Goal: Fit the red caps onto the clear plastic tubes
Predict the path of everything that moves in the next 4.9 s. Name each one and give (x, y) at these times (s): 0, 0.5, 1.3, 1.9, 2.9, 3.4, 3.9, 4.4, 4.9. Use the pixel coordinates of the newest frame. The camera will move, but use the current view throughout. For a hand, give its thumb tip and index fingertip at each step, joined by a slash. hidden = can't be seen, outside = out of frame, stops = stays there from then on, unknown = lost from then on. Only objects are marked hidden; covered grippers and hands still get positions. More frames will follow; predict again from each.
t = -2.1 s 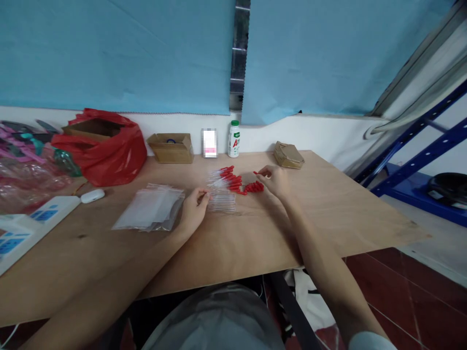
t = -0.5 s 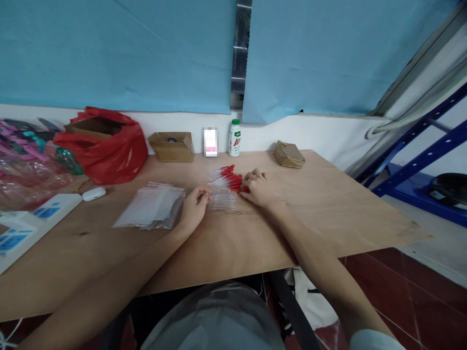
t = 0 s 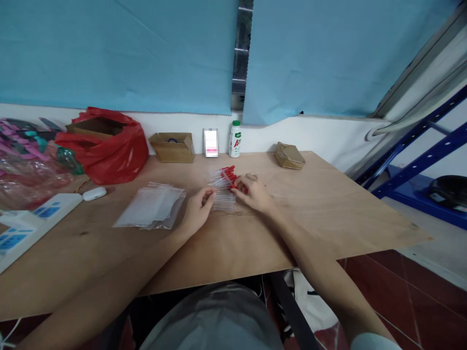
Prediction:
red cap: (233, 188) (220, 196) (221, 199) (219, 195) (159, 162) (204, 188) (207, 187) (221, 186) (248, 175)
clear plastic tube: (228, 189) (228, 190) (230, 199) (232, 195) (268, 173) (228, 183) (224, 196) hidden hidden
left hand: (215, 194)/(216, 192) (219, 197)/(217, 207) (218, 194)/(209, 213) (213, 190)/(206, 210) (145, 157)/(156, 177) (206, 191)/(204, 190) (209, 190)/(206, 189) (217, 188)/(218, 188) (226, 190)/(226, 187)
right hand: (233, 189)/(235, 188) (221, 196)/(226, 193) (228, 201)/(227, 203) (231, 196)/(231, 200) (270, 175)/(264, 176) (231, 184)/(230, 182) (224, 197)/(226, 198) (225, 192)/(225, 179) (248, 175)/(248, 174)

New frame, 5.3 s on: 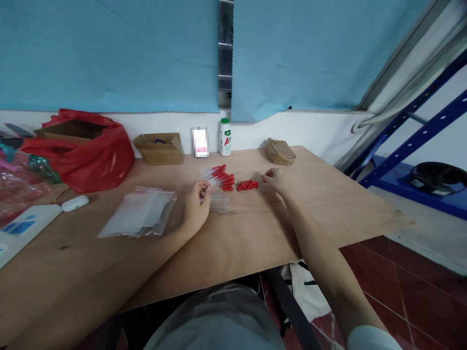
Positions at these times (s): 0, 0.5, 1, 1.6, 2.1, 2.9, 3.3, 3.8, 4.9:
red cap: hidden hidden hidden (227, 178) (211, 192) (211, 197) (214, 200) hidden (201, 190)
clear plastic tube: hidden hidden hidden (217, 181) (218, 192) (218, 196) (222, 199) hidden (217, 196)
left hand: (209, 189)/(210, 186) (206, 189)/(208, 187) (205, 188)/(207, 187) (207, 188)/(211, 189) (206, 187)/(210, 190) (211, 193)/(205, 206) (214, 196)/(204, 211) unknown
right hand: (263, 178)/(264, 179) (261, 182)/(261, 186) (238, 180)/(233, 172) (232, 178)/(231, 177) (213, 197)/(214, 196) (217, 199)/(219, 199) (221, 202)/(226, 201) unknown

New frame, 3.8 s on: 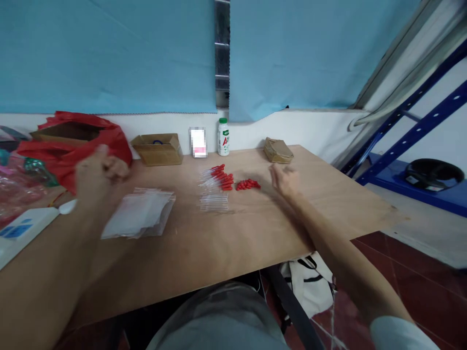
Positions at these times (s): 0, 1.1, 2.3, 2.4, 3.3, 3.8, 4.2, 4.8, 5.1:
red cap: hidden (201, 190) (257, 180) (256, 182) hidden hidden hidden hidden hidden
red cap: hidden hidden hidden hidden hidden hidden (228, 179) (210, 197) (204, 193)
clear plastic tube: hidden hidden hidden hidden hidden hidden (217, 182) (215, 199) (215, 192)

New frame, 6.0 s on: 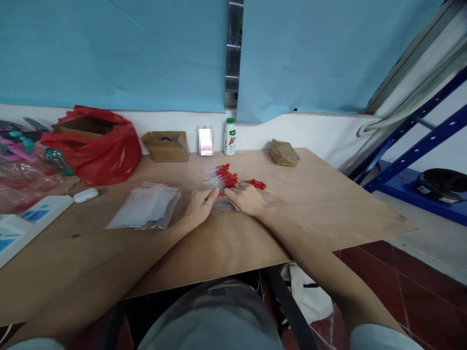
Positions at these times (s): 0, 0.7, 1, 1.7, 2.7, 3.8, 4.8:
red cap: (220, 194) (219, 192) (218, 190) (201, 182) (219, 187) (262, 180) hidden
clear plastic tube: (226, 194) (229, 192) (228, 191) (231, 178) (222, 196) hidden hidden
left hand: (218, 189)/(211, 206) (214, 186)/(210, 206) (214, 186)/(211, 206) (203, 183)/(205, 186) (215, 189)/(215, 190) (209, 186)/(212, 187) (209, 186)/(212, 188)
right hand: (226, 197)/(228, 198) (230, 193)/(231, 196) (230, 193)/(228, 195) (233, 181)/(231, 182) (219, 192)/(216, 184) (261, 180)/(265, 178) (236, 178)/(234, 168)

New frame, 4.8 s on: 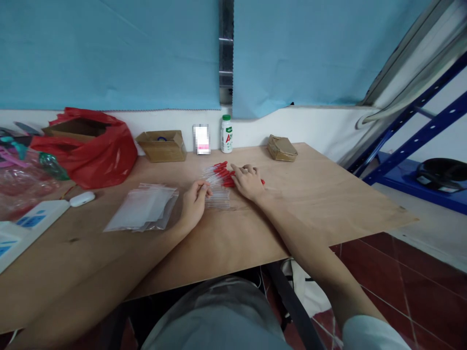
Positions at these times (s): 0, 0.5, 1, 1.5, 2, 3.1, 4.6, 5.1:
red cap: hidden hidden (232, 172) (224, 178) (214, 191) (214, 192) (253, 165) (221, 191)
clear plastic tube: hidden hidden (221, 177) (215, 183) (210, 193) (207, 194) (184, 173) hidden
left hand: (206, 185)/(209, 187) (206, 186)/(209, 187) (206, 186)/(209, 186) (209, 186)/(212, 188) (210, 189)/(211, 200) (208, 186)/(202, 205) (187, 166)/(192, 167) (219, 196)/(219, 201)
right hand: (234, 176)/(232, 166) (234, 176)/(232, 170) (235, 172)/(231, 170) (224, 179)/(225, 168) (216, 194)/(214, 191) (224, 192)/(229, 195) (261, 170)/(263, 172) (224, 195)/(227, 193)

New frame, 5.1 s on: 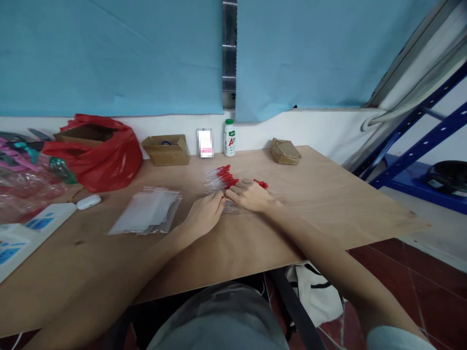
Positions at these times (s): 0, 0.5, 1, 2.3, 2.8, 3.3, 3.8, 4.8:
red cap: (224, 195) hidden hidden (222, 196) (220, 199) (219, 201) (218, 202) (212, 191)
clear plastic tube: hidden hidden hidden hidden (221, 202) (224, 201) (225, 201) (221, 192)
left hand: (223, 200)/(223, 205) (220, 202)/(222, 205) (222, 201)/(222, 209) (218, 200)/(222, 202) (217, 203)/(220, 213) (216, 205)/(219, 209) (217, 203)/(223, 207) (211, 193)/(212, 203)

